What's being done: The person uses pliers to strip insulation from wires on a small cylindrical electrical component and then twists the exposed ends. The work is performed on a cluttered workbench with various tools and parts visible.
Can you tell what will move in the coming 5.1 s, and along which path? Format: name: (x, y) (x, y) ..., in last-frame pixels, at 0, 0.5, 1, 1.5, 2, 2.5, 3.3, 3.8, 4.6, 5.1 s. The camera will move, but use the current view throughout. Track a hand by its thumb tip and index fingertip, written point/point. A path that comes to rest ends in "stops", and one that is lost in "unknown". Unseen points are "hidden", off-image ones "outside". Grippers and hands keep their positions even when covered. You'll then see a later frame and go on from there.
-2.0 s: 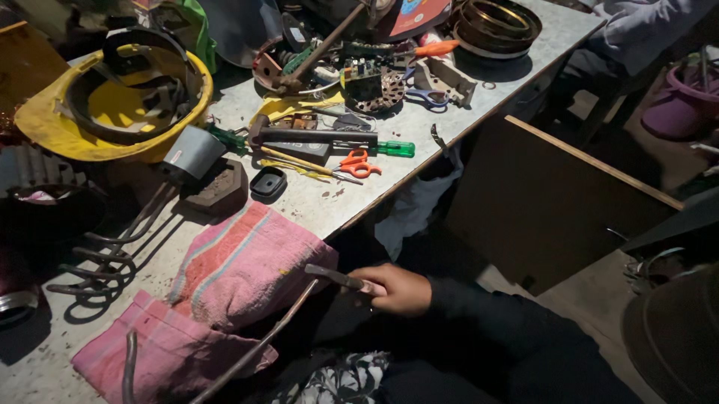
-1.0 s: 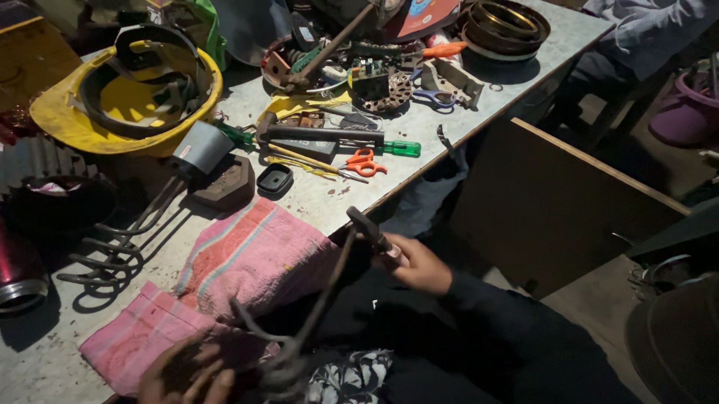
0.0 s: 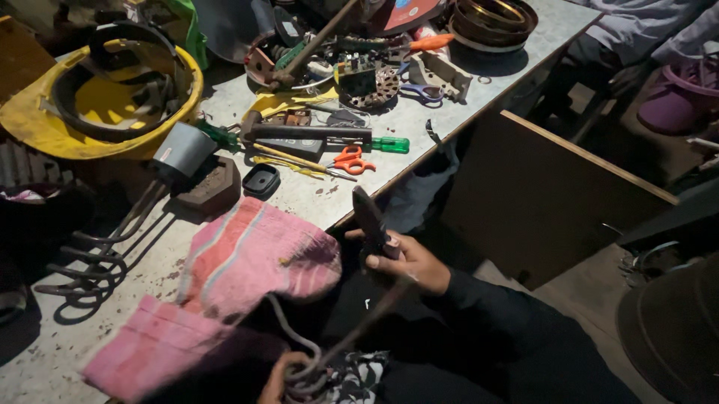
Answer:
pliers with pink and red handles: (379, 236) (371, 236) (370, 240) (350, 267) (333, 291) (358, 264) (358, 242) (362, 234) (373, 226) (379, 227)
bare coiled heating element: (303, 376) (242, 364) (197, 357) (189, 322) (180, 312) (84, 173) (218, 331) (218, 337) (234, 344) (243, 334)
pink striped towel: (225, 292) (232, 291) (210, 282) (246, 277) (257, 279) (188, 273) (142, 281) stops
left hand: (329, 388)/(315, 347) (277, 375)/(242, 344) (231, 363)/(188, 345) (215, 323)/(168, 309) (217, 301)/(173, 288) (103, 180)/(43, 143) (253, 338)/(218, 305) (249, 340)/(210, 310) (245, 351)/(212, 322) (233, 370)/(214, 331)
right hand: (367, 264)/(349, 234) (365, 255)/(350, 239) (366, 248)/(348, 243) (344, 275)/(326, 270) (329, 298)/(308, 295) (349, 269)/(330, 263) (360, 257)/(339, 247) (360, 250)/(343, 230) (364, 248)/(355, 231) (371, 251)/(363, 237)

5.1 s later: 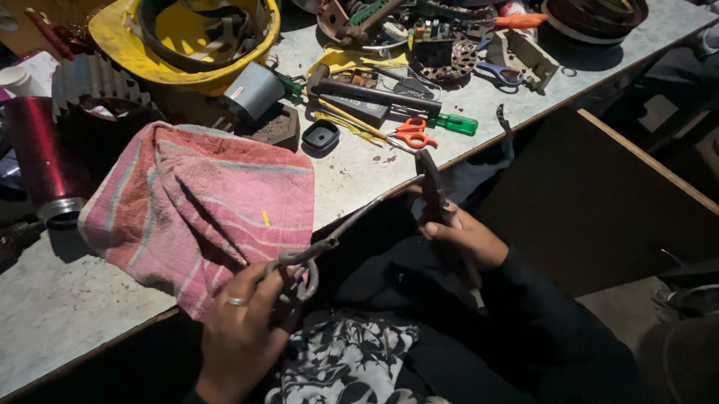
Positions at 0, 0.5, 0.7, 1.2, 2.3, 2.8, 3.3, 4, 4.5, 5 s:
pliers with pink and red handles: (438, 204) (475, 200) (495, 210) (470, 194) (439, 230) (439, 299) (447, 222) (450, 201) (379, 78) (364, 57)
bare coiled heating element: (294, 281) (299, 293) (318, 305) (324, 296) (243, 298) (337, 320) (285, 281) (185, 259) (183, 249) (179, 246)
left hand: (284, 311)/(277, 271) (323, 316)/(307, 275) (326, 332)/(334, 291) (346, 316)/(329, 282) (260, 330)/(249, 286) (332, 362)/(344, 305) (300, 310)/(295, 265) (218, 269)/(185, 241) (214, 258)/(178, 231) (211, 260)/(181, 230)
right hand: (427, 227)/(419, 212) (459, 215)/(459, 175) (474, 214)/(480, 170) (464, 201)/(469, 165) (451, 270)/(411, 244) (470, 332)/(419, 324) (452, 249)/(404, 226) (433, 218)/(416, 197) (361, 105)/(357, 84) (352, 59)/(355, 47)

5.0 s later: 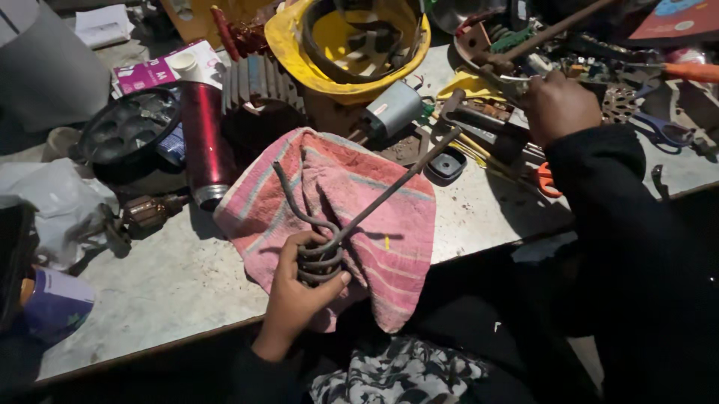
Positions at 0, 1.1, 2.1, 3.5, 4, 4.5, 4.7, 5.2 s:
pliers with pink and red handles: (519, 92) (541, 117) stops
bare coiled heating element: (319, 258) (326, 258) (208, 254) (301, 240) (403, 258) (514, 107) (518, 92) (514, 89)
pink striped towel: (335, 219) (335, 219) (335, 219) (335, 219) (335, 219) (318, 239) (309, 244) (341, 246)
left hand: (346, 279)/(323, 242) (351, 290)/(333, 245) (281, 287)/(209, 265) (328, 264)/(300, 235) (451, 294)/(441, 240) (358, 274)/(346, 236) (323, 275)/(308, 261) (366, 165)/(350, 129)
right hand: (524, 99)/(530, 87) (509, 269)/(506, 249) (607, 269)/(633, 227) outside (532, 269)/(535, 238) (597, 177)/(594, 148) (594, 115)/(592, 103) (471, 83)/(471, 57)

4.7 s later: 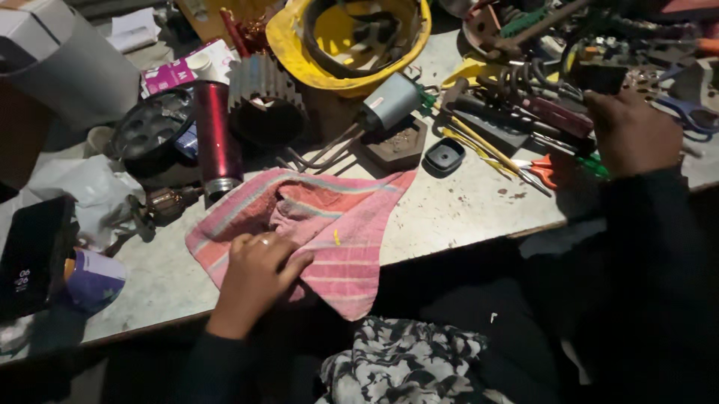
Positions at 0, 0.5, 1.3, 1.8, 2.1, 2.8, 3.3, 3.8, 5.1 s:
pink striped towel: (303, 233) (334, 238) stops
immersion heater with grey housing: (376, 112) (373, 117) (366, 155) (355, 177) (347, 180) (315, 203) (321, 196) (359, 206) (361, 203)
green-handled screwdriver: (593, 165) (593, 165) (593, 165) (593, 165) (593, 165) (593, 165) (601, 159) (604, 164) (591, 146)
left hand: (310, 263)/(297, 249) (348, 161)/(332, 126) (338, 139)/(339, 118) (343, 147)/(345, 131) (340, 152)/(344, 140) (333, 175)/(335, 162) (345, 172)/(347, 158) (359, 178)/(359, 164) (370, 177)/(369, 163)
right hand: (586, 105)/(584, 93) (452, 77)/(453, 51) (405, 157)/(422, 111) (413, 154)/(401, 160) (403, 159)/(401, 142) (435, 133)/(427, 109) (575, 128)/(580, 119) (586, 147)/(590, 128) (568, 131)/(587, 107)

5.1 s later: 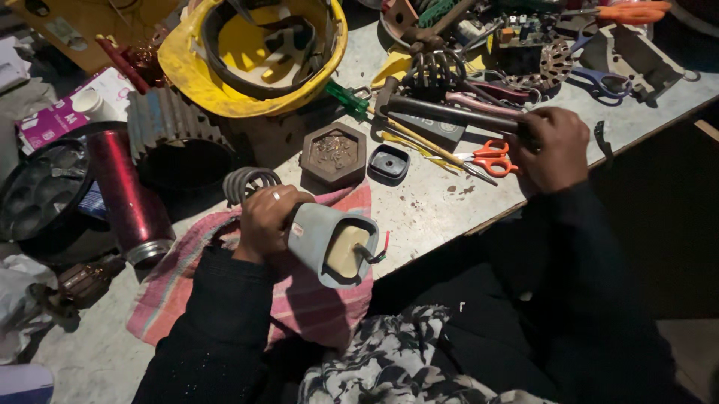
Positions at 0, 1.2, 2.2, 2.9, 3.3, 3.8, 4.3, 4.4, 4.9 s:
pliers with pink and red handles: (489, 95) (489, 95) (469, 86) outside (486, 14) (475, 177) (472, 264) (472, 269) (465, 260)
immersion heater with grey housing: (312, 230) (319, 232) (318, 231) (325, 225) (325, 221) (334, 225) (337, 232) (338, 235) (351, 239)
green-handled screwdriver: (526, 137) hidden hidden (546, 149) stops
left hand: (314, 215)/(310, 200) (316, 215)/(314, 199) (323, 224)/(321, 200) (327, 220)/(325, 198) (325, 218)/(324, 197) (335, 223)/(332, 201) (329, 229)/(329, 215) (332, 231)/(330, 217) (337, 237)/(339, 222)
right hand: (503, 128)/(516, 103) (501, 92)/(506, 77) (483, 94)/(490, 78) outside (546, 35)/(531, 54) (525, 212)/(508, 193) (512, 298)/(498, 269) (511, 305)/(496, 277) (513, 305)/(498, 271)

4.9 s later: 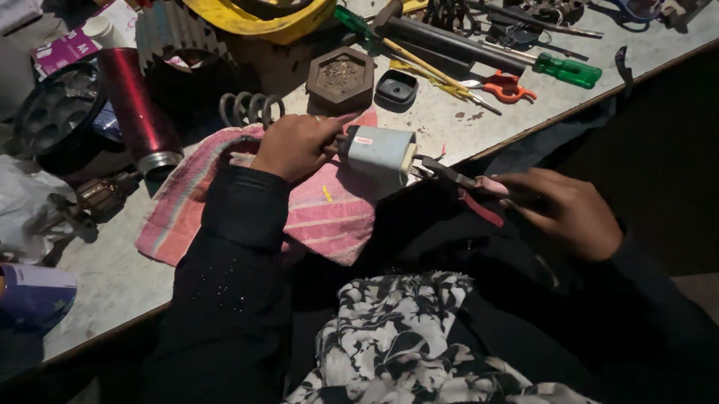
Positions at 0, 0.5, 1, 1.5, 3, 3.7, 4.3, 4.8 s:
pliers with pink and red handles: (470, 186) (452, 198) (443, 204) (434, 211) (435, 222) (425, 215) (419, 218) (416, 226)
immersion heater with grey housing: (354, 146) (351, 158) (349, 156) (349, 161) (350, 157) (347, 152) (342, 159) (333, 161)
left hand: (340, 143)/(342, 128) (334, 156)/(340, 133) (328, 167)/(325, 129) (454, 226)/(463, 230) (361, 134)/(340, 146) (358, 124)/(346, 136) (367, 160)/(350, 142) (354, 146)/(339, 144)
right hand: (514, 210)/(501, 176) (492, 223)/(470, 185) (481, 232)/(461, 195) (470, 245)/(448, 202) (478, 268)/(430, 218) (498, 230)/(417, 229) (490, 248)/(403, 258) (460, 267)/(407, 246)

